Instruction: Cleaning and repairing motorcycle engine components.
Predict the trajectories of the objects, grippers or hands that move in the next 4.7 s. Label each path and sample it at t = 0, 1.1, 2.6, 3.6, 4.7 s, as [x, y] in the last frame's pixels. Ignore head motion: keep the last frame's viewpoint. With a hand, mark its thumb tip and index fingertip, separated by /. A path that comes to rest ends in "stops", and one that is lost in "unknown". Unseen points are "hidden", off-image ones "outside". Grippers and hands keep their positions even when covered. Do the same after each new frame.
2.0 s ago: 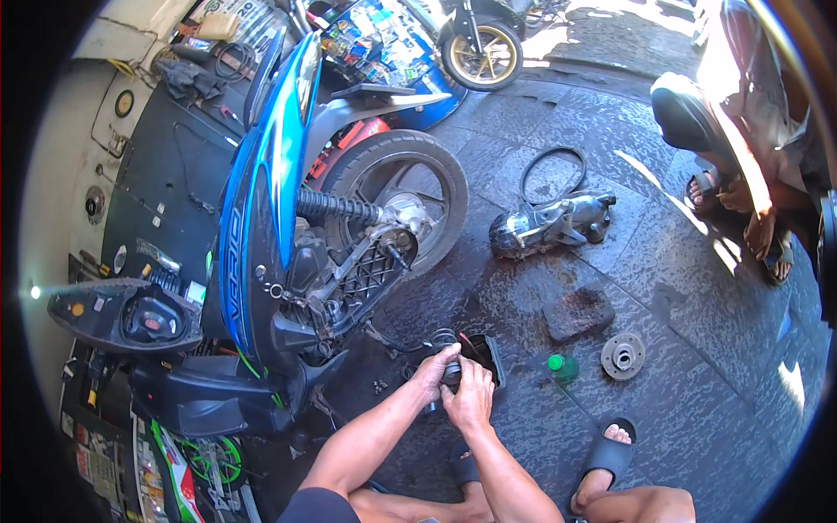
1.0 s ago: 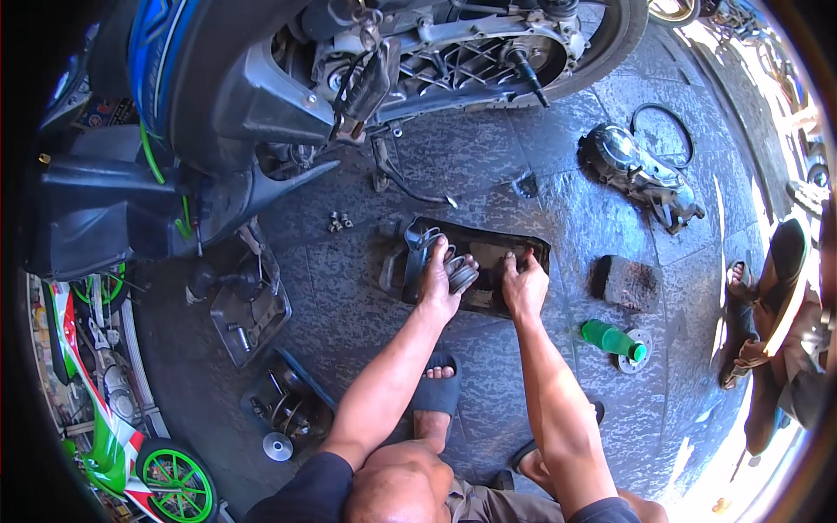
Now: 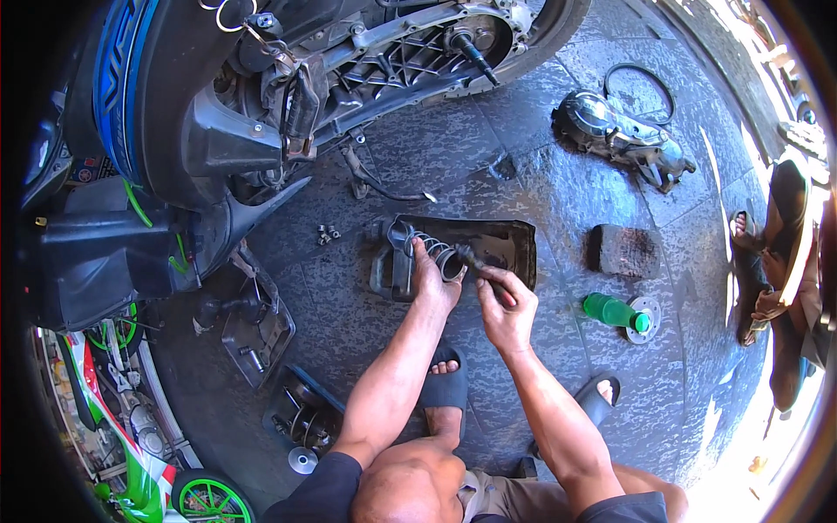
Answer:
metal coil spring with collar: [437, 254] [439, 255] [450, 268] [444, 266] [432, 261]
red-handled cleaning brush: [484, 272] [488, 269] [475, 272] [495, 247] [474, 245]
left hand: [411, 237]/[441, 244] [435, 233]/[444, 237] [426, 238]/[461, 250] [433, 238]/[453, 245] [450, 272]/[438, 242]
right hand: [483, 282]/[483, 274] [480, 271]/[478, 270] [469, 281]/[463, 272] [495, 256]/[497, 245] [480, 253]/[480, 243]

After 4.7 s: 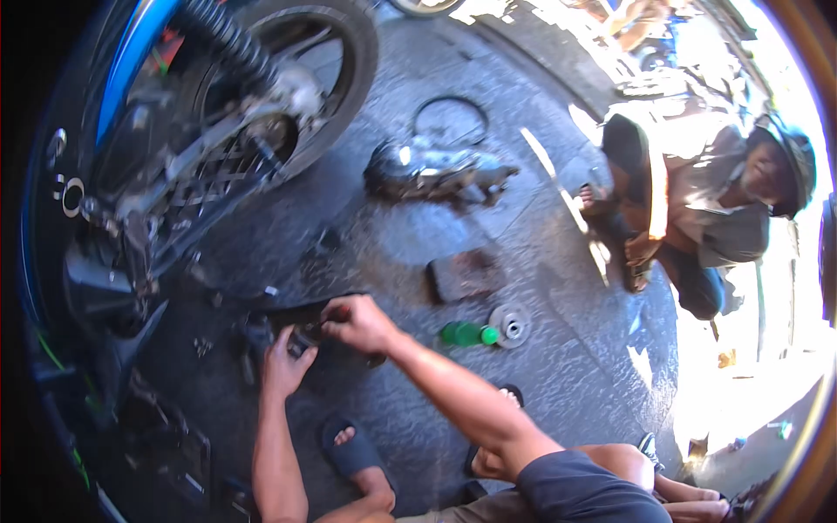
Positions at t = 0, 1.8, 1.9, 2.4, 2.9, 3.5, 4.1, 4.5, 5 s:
metal coil spring with collar: [296, 345] [333, 310] [324, 325] [324, 331] [324, 329] [307, 330] [297, 335] [297, 331] [306, 328]
red-handled cleaning brush: [318, 323] [369, 318] stops
green plastic bottle: [467, 335] [446, 343] [407, 371] [401, 368] [393, 385] [383, 399] [373, 399] [381, 384] [402, 377]
left hand: [313, 350]/[295, 326] [300, 291]/[321, 297] [294, 304]/[315, 309] [308, 312]/[319, 310] [296, 310]/[315, 311] [287, 324]/[312, 312] [278, 325]/[302, 322] [291, 318]/[300, 320] [271, 322]/[302, 317]
right hand: [328, 326]/[326, 318] [448, 348]/[455, 322] [403, 380]/[423, 339] [389, 385]/[413, 339] [377, 400]/[399, 358] [364, 425]/[391, 370] [355, 422]/[384, 385] [366, 405]/[392, 369] [379, 403]/[409, 356]

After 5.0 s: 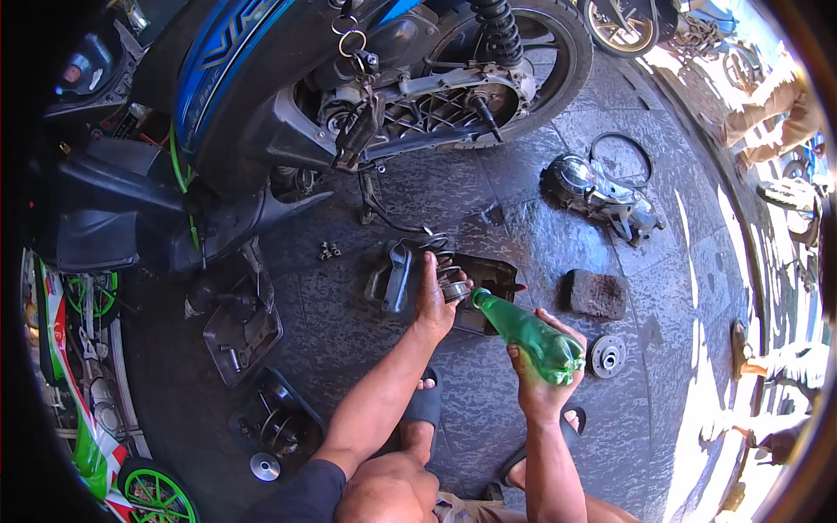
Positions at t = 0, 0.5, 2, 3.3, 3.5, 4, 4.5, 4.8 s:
metal coil spring with collar: [447, 273] [454, 286] [463, 280] [455, 292] [456, 294] [475, 325] [471, 292] [461, 298]
green plastic bottle: [534, 337] [534, 326] [555, 314] [559, 330] stops
left hand: [420, 253]/[447, 263] [438, 254]/[462, 264] [472, 291]/[463, 262] [442, 255]/[460, 259] [459, 265]/[477, 262] [487, 327]/[493, 286] [430, 255]/[429, 259] [438, 259]/[448, 268]
right hand: [504, 352]/[547, 322] [508, 343]/[553, 304] [544, 324]/[576, 294] [570, 337]/[545, 339] [532, 339]/[515, 347] [480, 331]/[477, 308] [486, 283]/[482, 292] [460, 306]/[469, 321]

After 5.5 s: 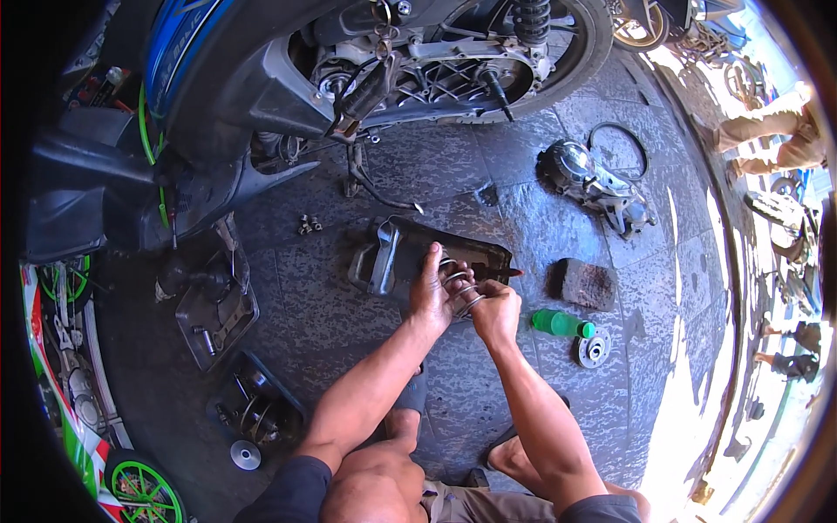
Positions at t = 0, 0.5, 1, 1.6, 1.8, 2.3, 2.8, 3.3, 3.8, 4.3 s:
metal coil spring with collar: [458, 285] [463, 269] [428, 257] [458, 261] [469, 260] [492, 249] [448, 231] [487, 297] [456, 286] [436, 279]
green plastic bottle: [560, 323] [560, 323] [560, 323] [587, 301] [584, 304] [570, 319] [556, 327] stops
left hand: [431, 241]/[458, 264] [429, 241]/[468, 260] [408, 224]/[436, 240] [481, 254]/[464, 241] [493, 252]/[481, 242] [513, 256]/[485, 228] [463, 229]/[431, 216] [233, 325]/[247, 321] [234, 397]/[218, 403] [213, 346]/[205, 345]
right hand: [462, 286]/[472, 298] [454, 280]/[477, 279] [562, 329]/[528, 326] [554, 292]/[580, 283] [577, 293]/[584, 292] [576, 304]/[567, 299] [557, 329]/[542, 338] [485, 284]/[488, 276] [464, 282]/[459, 274] [437, 281]/[434, 270]

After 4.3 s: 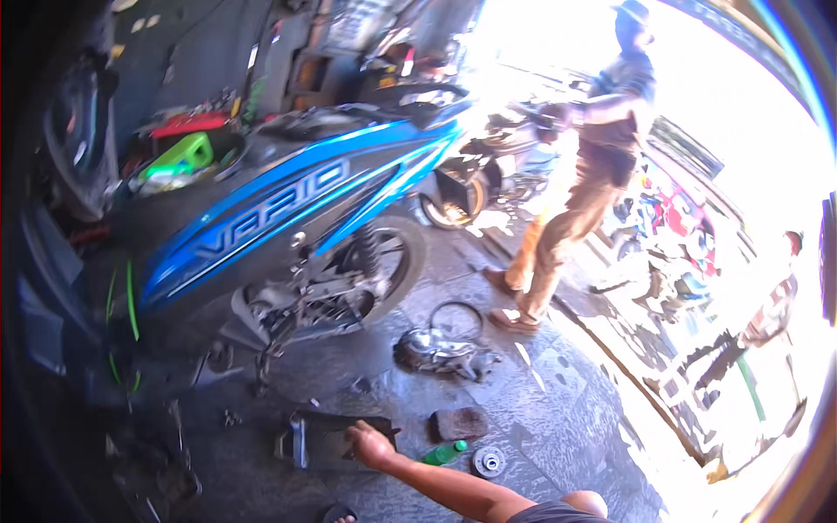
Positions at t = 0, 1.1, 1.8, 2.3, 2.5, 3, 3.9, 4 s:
metal coil spring with collar: [353, 445] [361, 447] [425, 400] [659, 303] [688, 282] [628, 212] [474, 123] [463, 116]
left hand: [161, 500]/[151, 498] [94, 307]/[90, 300] [326, 410]/[309, 410] [657, 268]/[652, 286] [678, 264]/[682, 279] [618, 206]/[631, 210] [476, 116]/[474, 130] [466, 107]/[462, 124]
right hand: [355, 446]/[350, 438] [353, 451]/[350, 440] [446, 369]/[426, 379] [655, 286]/[640, 293] [690, 267]/[681, 278] [633, 207]/[633, 204] [478, 131]/[468, 127] [472, 134]/[463, 131]

